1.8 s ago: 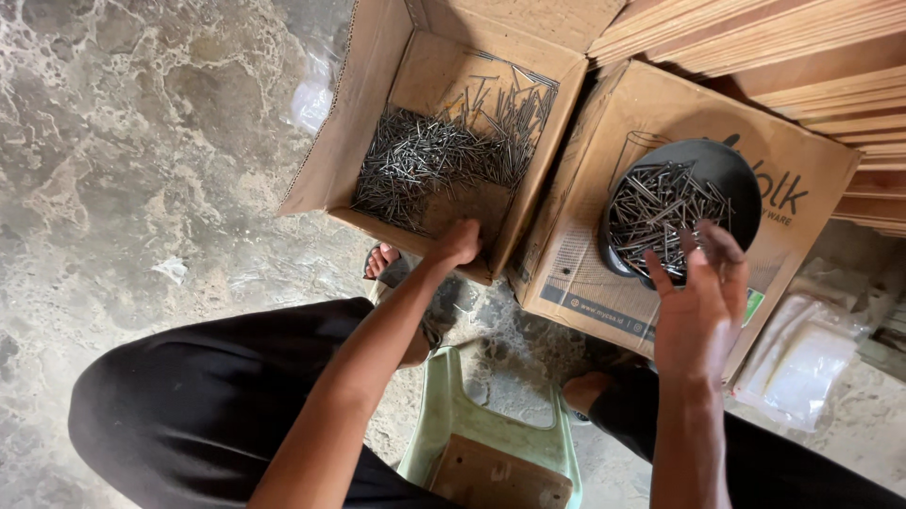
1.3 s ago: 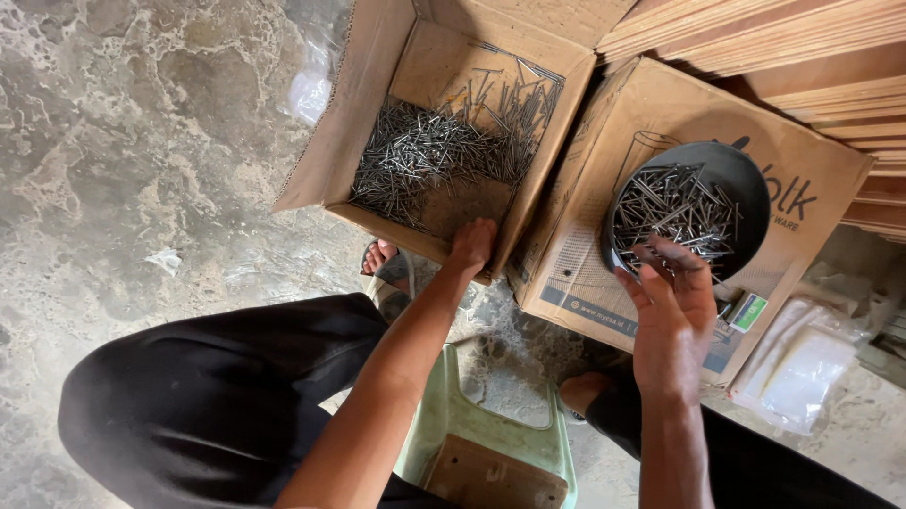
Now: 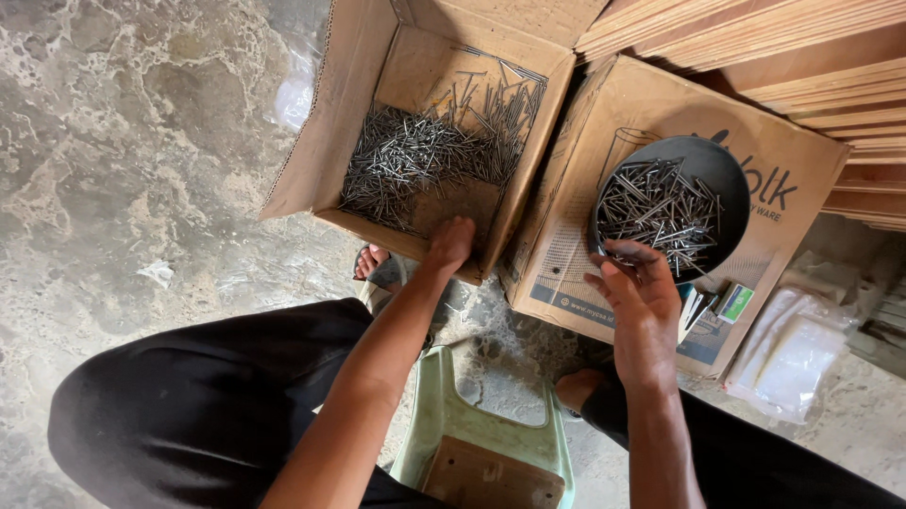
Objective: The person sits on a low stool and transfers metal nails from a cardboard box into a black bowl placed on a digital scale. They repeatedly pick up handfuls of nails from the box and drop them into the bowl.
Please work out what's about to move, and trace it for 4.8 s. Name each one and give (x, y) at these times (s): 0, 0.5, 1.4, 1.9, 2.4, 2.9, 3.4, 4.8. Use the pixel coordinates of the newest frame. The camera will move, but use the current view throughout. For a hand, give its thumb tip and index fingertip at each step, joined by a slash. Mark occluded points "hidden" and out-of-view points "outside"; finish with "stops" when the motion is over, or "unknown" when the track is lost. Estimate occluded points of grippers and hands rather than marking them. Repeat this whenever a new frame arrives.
small bunch of metal nails: hidden hidden hidden (603, 236) (705, 265) hidden hidden hidden
left hand: (470, 242)/(471, 240) (475, 237)/(475, 244) (477, 227)/(481, 248) (600, 257)/(592, 247) (550, 179)/(543, 172) (447, 191)/(438, 166) (437, 174)/(449, 163) (450, 200)/(462, 177)
right hand: (608, 267)/(617, 248) (599, 272)/(608, 253) (612, 260)/(619, 240) (626, 240)/(603, 222) (754, 284)/(720, 255) (549, 289)/(541, 261) (536, 279)/(524, 263) (700, 257)/(654, 241)

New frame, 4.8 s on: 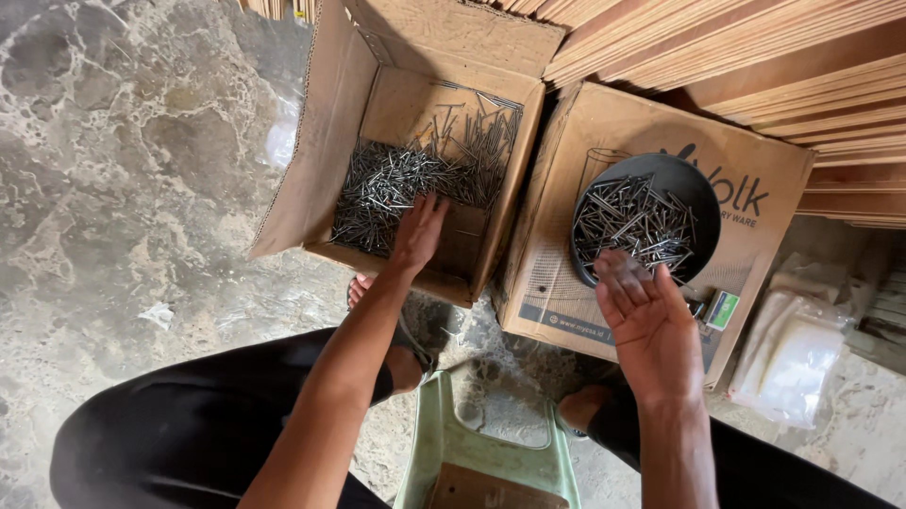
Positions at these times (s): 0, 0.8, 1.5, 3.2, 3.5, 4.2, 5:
small bunch of metal nails: hidden hidden hidden hidden hidden (485, 238) (672, 258)
left hand: (436, 225)/(445, 201) (433, 210)/(438, 210) (458, 207)/(454, 205) (418, 226)/(424, 228) (442, 241)/(447, 235) (491, 254)/(492, 247) (438, 202)/(435, 196)
right hand: (666, 266)/(624, 253) (621, 267)/(592, 253) (609, 284)/(583, 263) (604, 280)/(590, 256) (597, 285)/(582, 259) (577, 288)/(569, 263) (689, 267)/(686, 250)

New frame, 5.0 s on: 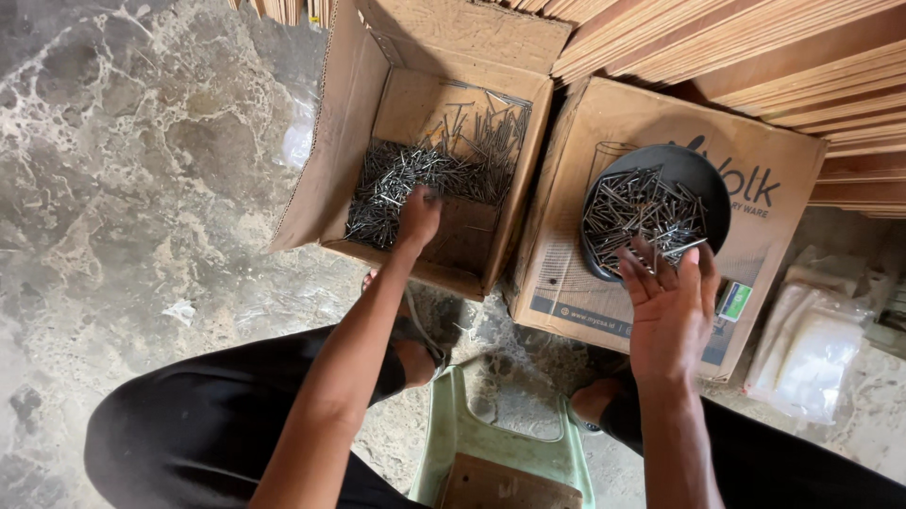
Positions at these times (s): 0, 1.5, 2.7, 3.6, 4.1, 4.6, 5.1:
left hand: (446, 201)/(444, 196) (555, 248)/(558, 235) (440, 219)/(446, 224) (448, 235)/(450, 229) (447, 251)/(443, 250) (453, 246)/(452, 248) (439, 255)/(439, 252)
right hand: (693, 256)/(690, 241) (608, 257)/(575, 247) (617, 266)/(617, 242) (606, 265)/(600, 241) (598, 268)/(588, 244) (601, 271)/(592, 248) (596, 274)/(589, 252)

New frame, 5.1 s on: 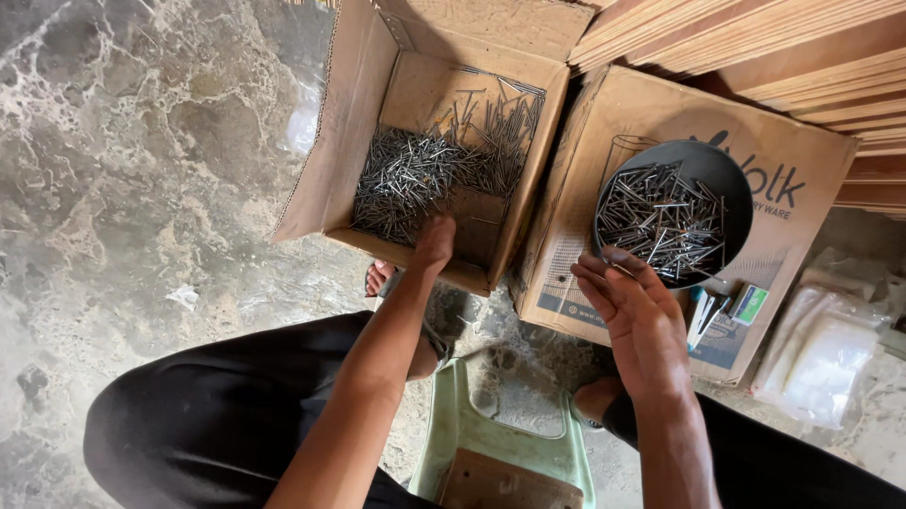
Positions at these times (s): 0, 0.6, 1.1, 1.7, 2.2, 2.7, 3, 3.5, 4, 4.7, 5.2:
small bunch of metal nails: hidden hidden hidden hidden hidden hidden (478, 213) (602, 272) (673, 266) hidden hidden
left hand: (448, 242)/(448, 239) (460, 232)/(458, 223) (620, 288)/(638, 254) (448, 199)/(452, 191) (443, 206)/(455, 201) (471, 226)/(476, 217) (488, 209)/(488, 205) (603, 281)/(614, 267) (503, 168)/(491, 147) (440, 214)/(444, 207) (444, 221)/(442, 211)
right hand: (616, 274)/(609, 249) (611, 271)/(603, 248) (656, 257)/(607, 242) (727, 259)/(697, 257) (635, 268)/(641, 244) (628, 273)/(627, 251) (611, 281)/(606, 262) (590, 292)/(573, 269) (694, 265)/(673, 251) (623, 275)/(620, 249) (615, 277)/(608, 252)

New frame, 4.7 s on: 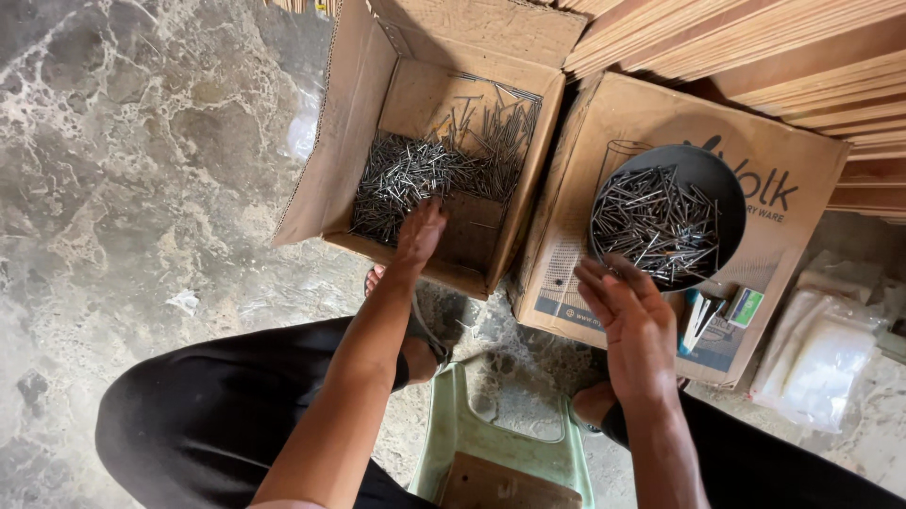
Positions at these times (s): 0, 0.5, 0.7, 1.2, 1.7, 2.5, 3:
small bunch of metal nails: hidden hidden hidden hidden (473, 228) (675, 277) hidden
left hand: (437, 222)/(441, 215) (441, 229)/(439, 219) (442, 220)/(427, 208) (444, 228)/(439, 230) (475, 225)/(475, 223) (514, 201)/(507, 196) (435, 223)/(443, 205)
right hand: (613, 281)/(611, 256) (606, 283)/(599, 258) (604, 280)/(596, 256) (607, 278)/(602, 255) (609, 289)/(606, 263) (704, 278)/(675, 263) (668, 278)/(674, 259)

